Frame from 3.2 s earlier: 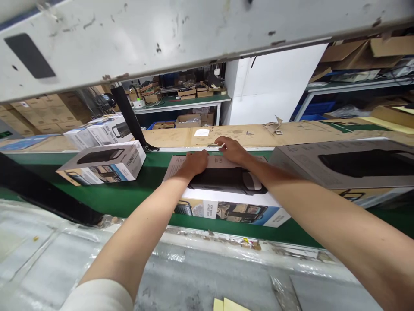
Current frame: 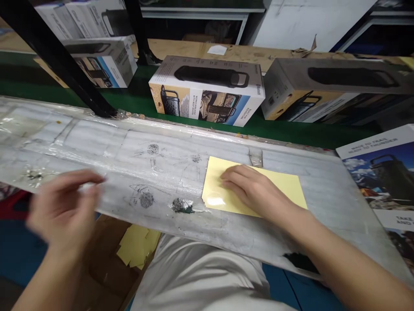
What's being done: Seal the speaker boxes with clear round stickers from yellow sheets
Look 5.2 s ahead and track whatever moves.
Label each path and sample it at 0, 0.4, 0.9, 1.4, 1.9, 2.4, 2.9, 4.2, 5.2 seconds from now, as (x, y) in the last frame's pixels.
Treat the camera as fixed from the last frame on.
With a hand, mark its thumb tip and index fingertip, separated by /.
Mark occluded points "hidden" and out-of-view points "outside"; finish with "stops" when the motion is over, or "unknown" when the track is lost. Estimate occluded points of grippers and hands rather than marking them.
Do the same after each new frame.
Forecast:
small speaker box: (207, 91) (207, 91) (207, 91) (207, 91) (207, 91) (187, 80) (184, 78) (178, 77) (159, 66)
left hand: (94, 183)/(92, 174) (212, 182)/(209, 164) (209, 186)/(205, 167) (207, 186)/(206, 163) (220, 195)/(221, 196) (246, 81)/(234, 62) (238, 80)/(228, 65) (230, 80)/(233, 69) (221, 170)/(225, 167)
right hand: (225, 180)/(219, 180) (214, 164)/(209, 168) (216, 163)/(211, 172) (219, 163)/(211, 173) (223, 164)/(226, 166) (288, 69)/(286, 78) (237, 65)/(244, 57) unknown

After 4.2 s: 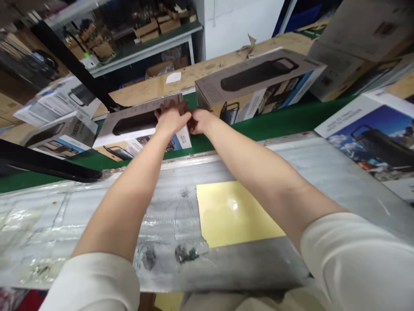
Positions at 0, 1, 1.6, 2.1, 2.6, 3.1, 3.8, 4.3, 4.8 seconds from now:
small speaker box: (142, 131) (122, 133) stops
small speaker box: (259, 86) (259, 86) (259, 86) (259, 86) (240, 88) (234, 92) (225, 95) (226, 102) (213, 111)
yellow sticker sheet: (239, 213) (258, 209) (256, 209) (258, 210) (248, 205) (248, 205) (248, 205) (256, 215) (256, 216)
left hand: (188, 115)/(187, 104) (212, 201)/(216, 196) (207, 196)/(215, 195) (209, 199)/(217, 200) (237, 113)/(241, 92) (220, 115)/(224, 97) (216, 117)/(218, 96) (209, 118)/(220, 102) (208, 202)/(214, 186)

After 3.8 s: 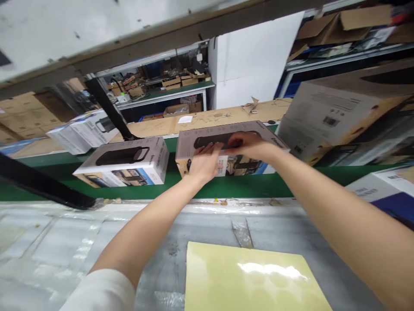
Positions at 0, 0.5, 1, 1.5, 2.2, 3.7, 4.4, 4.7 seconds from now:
small speaker box: (230, 149) (229, 158) (214, 168) (214, 168) (210, 154) (202, 158) (197, 163) (197, 163)
yellow sticker sheet: (252, 280) (264, 309) (264, 310) outside (204, 255) (204, 255) outside (262, 310)
left hand: (221, 165)/(224, 146) (213, 165)/(226, 152) (201, 270)/(209, 247) (195, 264)/(206, 254) (174, 151)/(174, 147) (165, 157)/(163, 147) (201, 251)/(209, 247) (203, 268)/(212, 263)
right hand: (227, 152)/(230, 147) (216, 249)/(215, 256) (210, 265)/(208, 274) (212, 270)/(214, 281) (175, 151)/(182, 142) (168, 151)/(160, 146) (219, 290)/(214, 295) (222, 298)/(213, 303)

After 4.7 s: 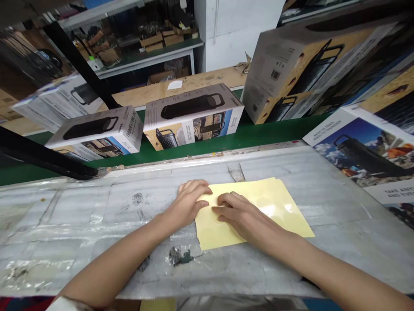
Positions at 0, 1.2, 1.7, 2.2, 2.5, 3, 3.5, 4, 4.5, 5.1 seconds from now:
small speaker box: (193, 117) (187, 123) (183, 122) (179, 119) (181, 117) (181, 117) (181, 117) (181, 117) (181, 117) (159, 121)
yellow sticker sheet: (251, 213) (200, 192) (200, 192) (200, 192) (240, 220) (243, 215) (242, 214) (238, 215) (235, 215) (233, 206)
left hand: (206, 201)/(213, 196) (167, 102)/(170, 103) (165, 102)/(167, 98) (176, 98)/(167, 100) (206, 124)/(201, 123) (213, 197)/(218, 199) (211, 199)/(220, 200) (214, 203)/(222, 197) (212, 205)/(223, 199) (205, 105)/(195, 98)
right hand: (222, 214)/(216, 219) (173, 98)/(170, 91) (172, 103)/(168, 97) (210, 118)/(207, 109) (238, 200)/(234, 207) (235, 207)/(232, 215) (235, 207)/(233, 217) (234, 208)/(229, 213) (243, 213)/(243, 219) (263, 186)/(256, 178)

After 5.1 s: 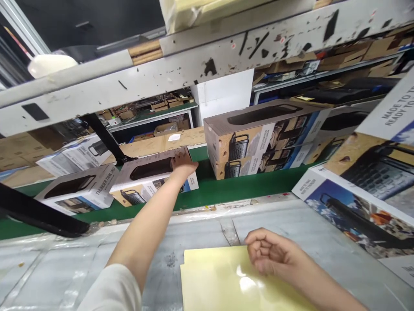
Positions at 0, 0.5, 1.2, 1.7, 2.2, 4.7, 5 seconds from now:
large white speaker box: (396, 117) hidden hidden hidden hidden (205, 236) (143, 237)
small speaker box: (154, 177) (136, 181) (134, 182) (133, 183) (129, 181) (107, 186) (107, 186)
left hand: (196, 161)/(187, 154) (172, 171)/(167, 165) (169, 172)/(162, 163) (165, 172)/(166, 163) (167, 175)/(166, 171) outside outside
right hand: (249, 260)/(245, 246) (173, 163)/(178, 158) (163, 164)/(170, 159) (168, 169)/(168, 171) (181, 201)/(171, 196) unknown

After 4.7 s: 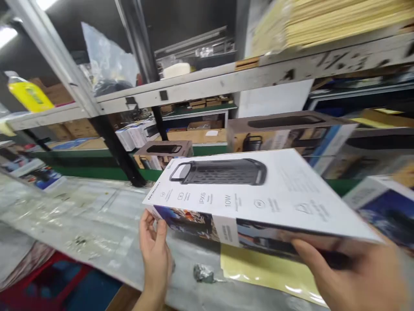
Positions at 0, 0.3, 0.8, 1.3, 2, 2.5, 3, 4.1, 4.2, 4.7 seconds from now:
large white speaker box: (249, 199) (193, 193) (185, 195) (185, 195) (185, 195) (185, 195) (192, 200) (199, 204) (197, 204) (185, 205)
yellow sticker sheet: (272, 270) (272, 270) (274, 256) (280, 260) (281, 260) (271, 255) stops
left hand: (160, 215)/(152, 205) (151, 238)/(142, 230) (239, 269)/(244, 251) (245, 255)/(256, 256) (245, 258)/(260, 258) (240, 256)/(259, 256) (205, 220)/(203, 200) (183, 183)/(181, 178) (183, 183)/(180, 179) (186, 179)/(185, 174)

